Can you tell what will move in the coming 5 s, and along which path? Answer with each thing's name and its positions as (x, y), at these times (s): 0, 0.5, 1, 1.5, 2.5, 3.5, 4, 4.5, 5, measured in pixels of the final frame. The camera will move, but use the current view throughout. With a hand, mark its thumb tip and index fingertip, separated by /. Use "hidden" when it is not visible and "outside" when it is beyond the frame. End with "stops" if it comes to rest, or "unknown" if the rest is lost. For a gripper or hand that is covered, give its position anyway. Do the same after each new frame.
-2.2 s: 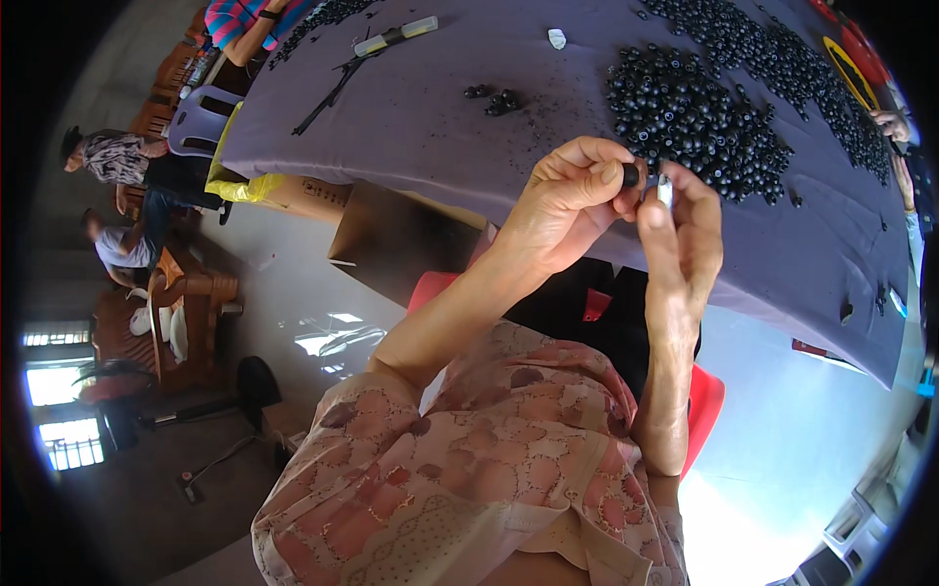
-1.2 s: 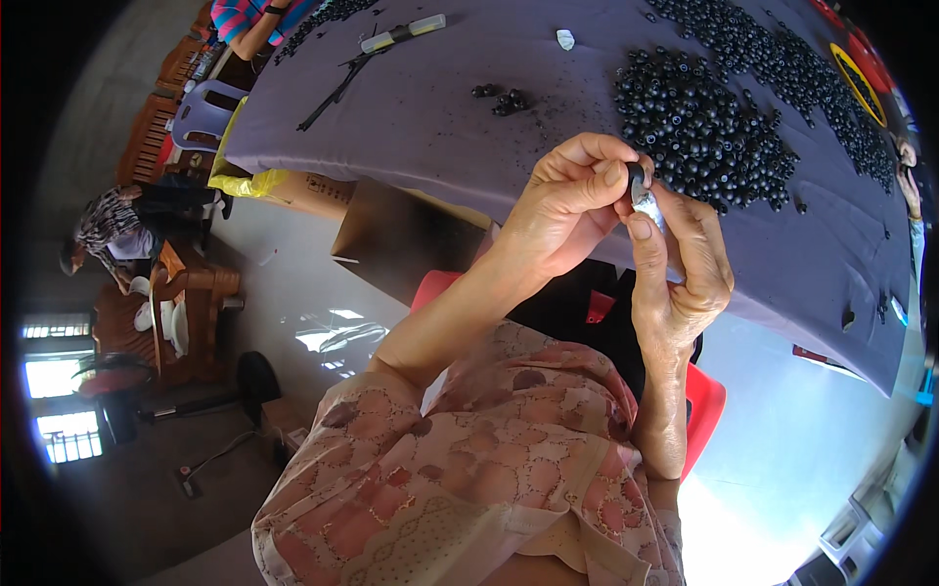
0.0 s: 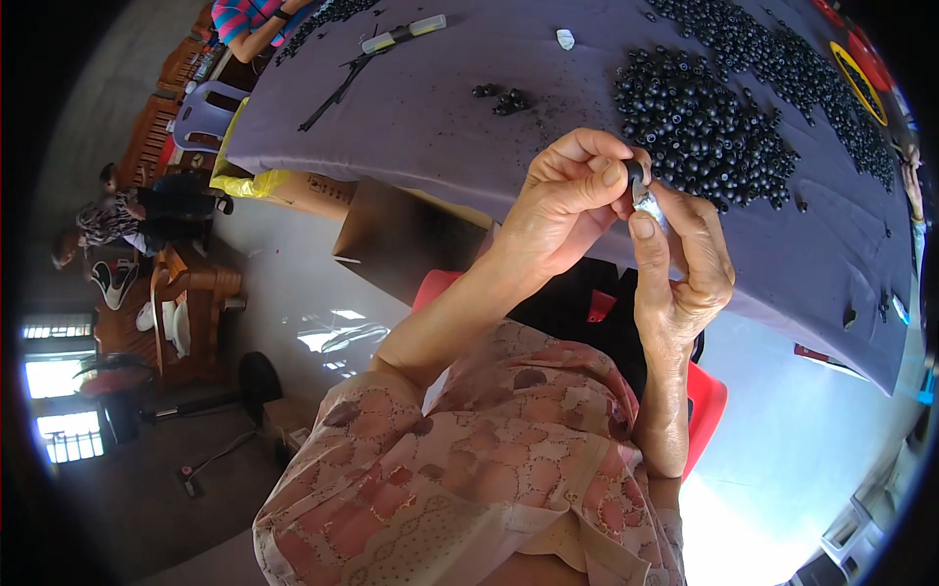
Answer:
small knife with white and blue handle: (648, 208) (667, 191) (663, 210) (660, 213) (673, 214) (585, 209) (652, 196) (682, 222) (671, 246)
black bead: hidden hidden hidden hidden hidden hidden (521, 81) (605, 88) (595, 82)
left hand: (613, 173)/(619, 149) (612, 171)/(618, 152) (619, 174)/(623, 156) (617, 164)/(627, 156) (505, 106)/(508, 98) (513, 127)/(472, 101) (535, 120)/(525, 91) (612, 138)/(613, 115) (490, 249)/(494, 241)
right hand: (644, 215)/(655, 186) (657, 195)/(657, 175) (645, 182)/(649, 176) (645, 190)/(647, 177) (661, 182)/(660, 172) (584, 204)/(563, 226) (632, 198)/(618, 216) (652, 210)/(640, 216) (642, 235)/(631, 247)

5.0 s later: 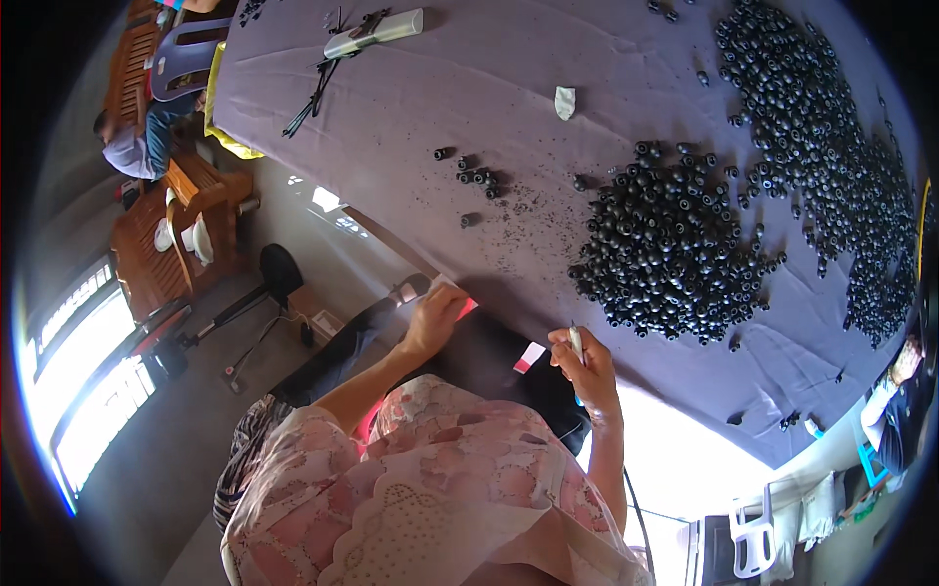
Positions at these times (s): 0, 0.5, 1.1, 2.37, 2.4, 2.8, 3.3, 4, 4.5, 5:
small knife with white and blue handle: (578, 355) (574, 344) (570, 340) (566, 337) (567, 335) (552, 333) (560, 323) (581, 372) (562, 347) (585, 369)
left hand: (461, 299)/(464, 294) (433, 320)/(436, 318) (442, 302)/(454, 312) (465, 326)/(455, 295) (465, 325)/(454, 294) (462, 318)/(452, 296) (464, 314)/(458, 293) (468, 310)/(460, 290) (471, 312)/(465, 292) (520, 249)/(520, 242)
right hand: (557, 345)/(553, 339) (555, 346)/(552, 339) (549, 343)/(547, 339) (548, 343)/(544, 333) (547, 341)/(542, 331) (536, 341)/(528, 332) (542, 332)/(535, 322) (565, 360)/(562, 350) (544, 339)/(542, 331) (570, 357)/(567, 347)

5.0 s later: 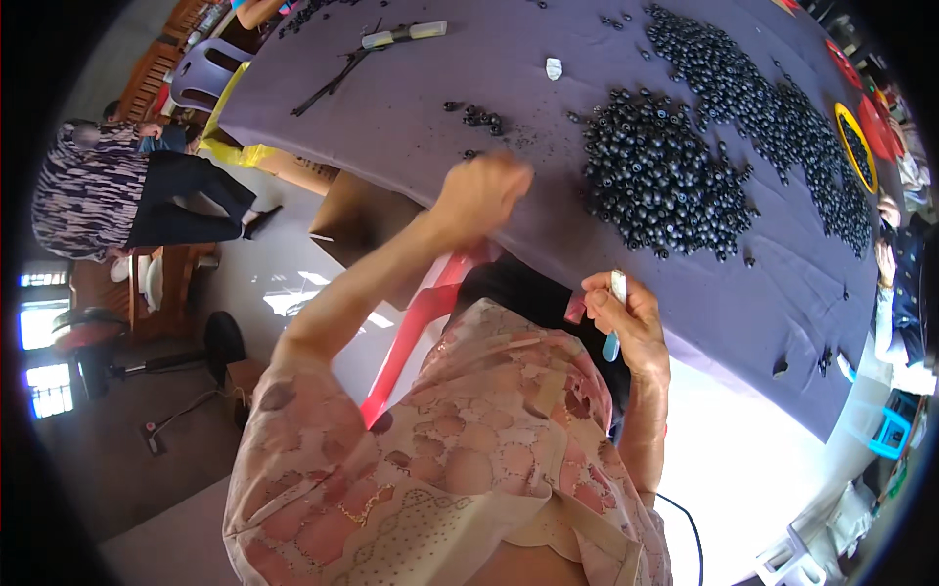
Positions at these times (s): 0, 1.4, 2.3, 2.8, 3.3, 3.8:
small knife with white and blue handle: (616, 306) (658, 274) (636, 286) (634, 278) (631, 275) (632, 267)
black bead: hidden (629, 232) (622, 255) (622, 249) (622, 248) (623, 241)
left hand: (520, 188)/(518, 185) (620, 240)/(630, 215) (614, 265)/(618, 239) (613, 260)/(617, 235) (613, 259)/(611, 243) (613, 252)/(615, 238)
right hand: (596, 290)/(588, 286) (682, 255)/(659, 231) (628, 290)/(638, 261) (626, 282)/(637, 254) (626, 282)/(633, 252) (630, 275)/(635, 246)

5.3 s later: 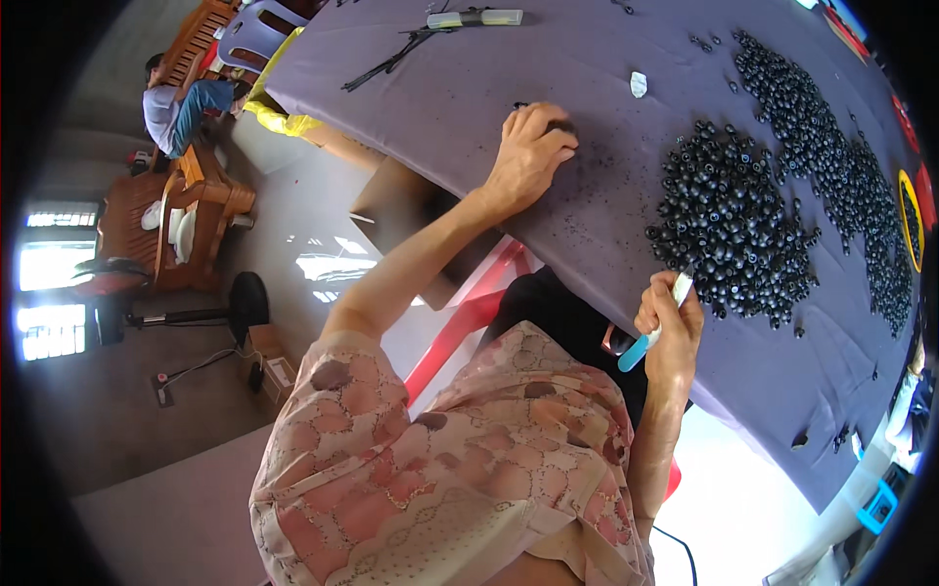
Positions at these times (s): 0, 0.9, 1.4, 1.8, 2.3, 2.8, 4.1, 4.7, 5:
small knife with white and blue handle: (659, 318) (672, 348) (699, 356) (732, 344) (706, 343) (697, 342) (690, 334) (688, 325) (695, 318)
black bead: hidden (659, 228) (690, 288) (700, 307) (701, 309) (700, 314) (695, 308) (694, 301) (694, 298)
left hand: (569, 156)/(572, 141) (648, 232)/(662, 222) (680, 283)/(699, 270) (691, 311)/(711, 295) (690, 300)/(713, 285) (688, 308)/(712, 296) (682, 306)/(700, 294) unknown
right hand: (658, 283)/(656, 279) (674, 311)/(673, 308) (699, 318)/(699, 314) (708, 318)/(716, 302) (698, 348)/(714, 324) (686, 349)/(707, 327) (678, 341)/(704, 317) (677, 333)/(700, 307) (686, 324)/(700, 299)

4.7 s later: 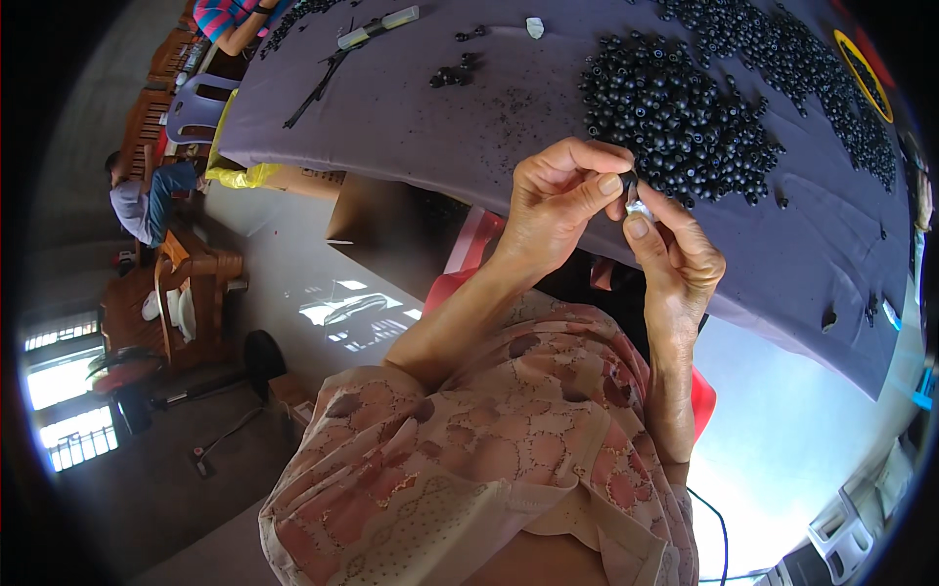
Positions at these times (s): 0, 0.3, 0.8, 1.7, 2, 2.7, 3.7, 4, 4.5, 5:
small knife with white and blue handle: (638, 211) (646, 203) (660, 214) (633, 222) (647, 246) (654, 253) (662, 229) (673, 229) (671, 241) (642, 219)
black bead: (629, 180) (629, 178) (630, 176) (596, 159) hidden hidden hidden hidden hidden hidden
black bead: hidden hidden hidden hidden hidden (599, 130) (636, 194) (642, 197) (632, 200) (620, 184)
right hand: (631, 224)/(643, 187) (639, 213)/(644, 184) (639, 168)/(639, 152) (614, 197)/(613, 165) (634, 214)/(631, 191) (638, 222)/(636, 201) (644, 196)/(645, 189) (634, 211)/(655, 202) (621, 218)/(651, 195) (634, 231)/(642, 196)

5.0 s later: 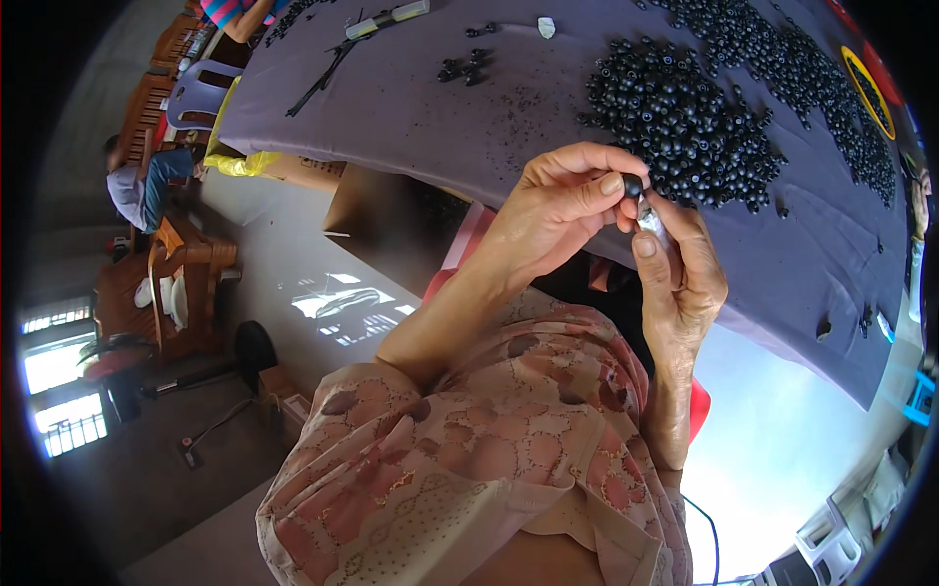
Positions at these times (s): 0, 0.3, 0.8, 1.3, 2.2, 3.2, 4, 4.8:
small knife with white and blue handle: (650, 221) (647, 225) (648, 228) (645, 224) (641, 220) (664, 210) (640, 247) (640, 246)
left hand: (612, 180)/(638, 168) (621, 191)/(641, 173) (623, 193)/(646, 177) (617, 188)/(634, 171) (622, 195)/(632, 179) (620, 184)/(635, 170) (515, 66)/(520, 59) (593, 126)/(603, 113)
right hand: (642, 233)/(652, 199) (635, 236)/(650, 202) (641, 236)/(645, 205) (634, 233)/(646, 196) (629, 234)/(645, 196) (653, 193)/(663, 169) (625, 214)/(628, 194) (629, 206)/(630, 194)

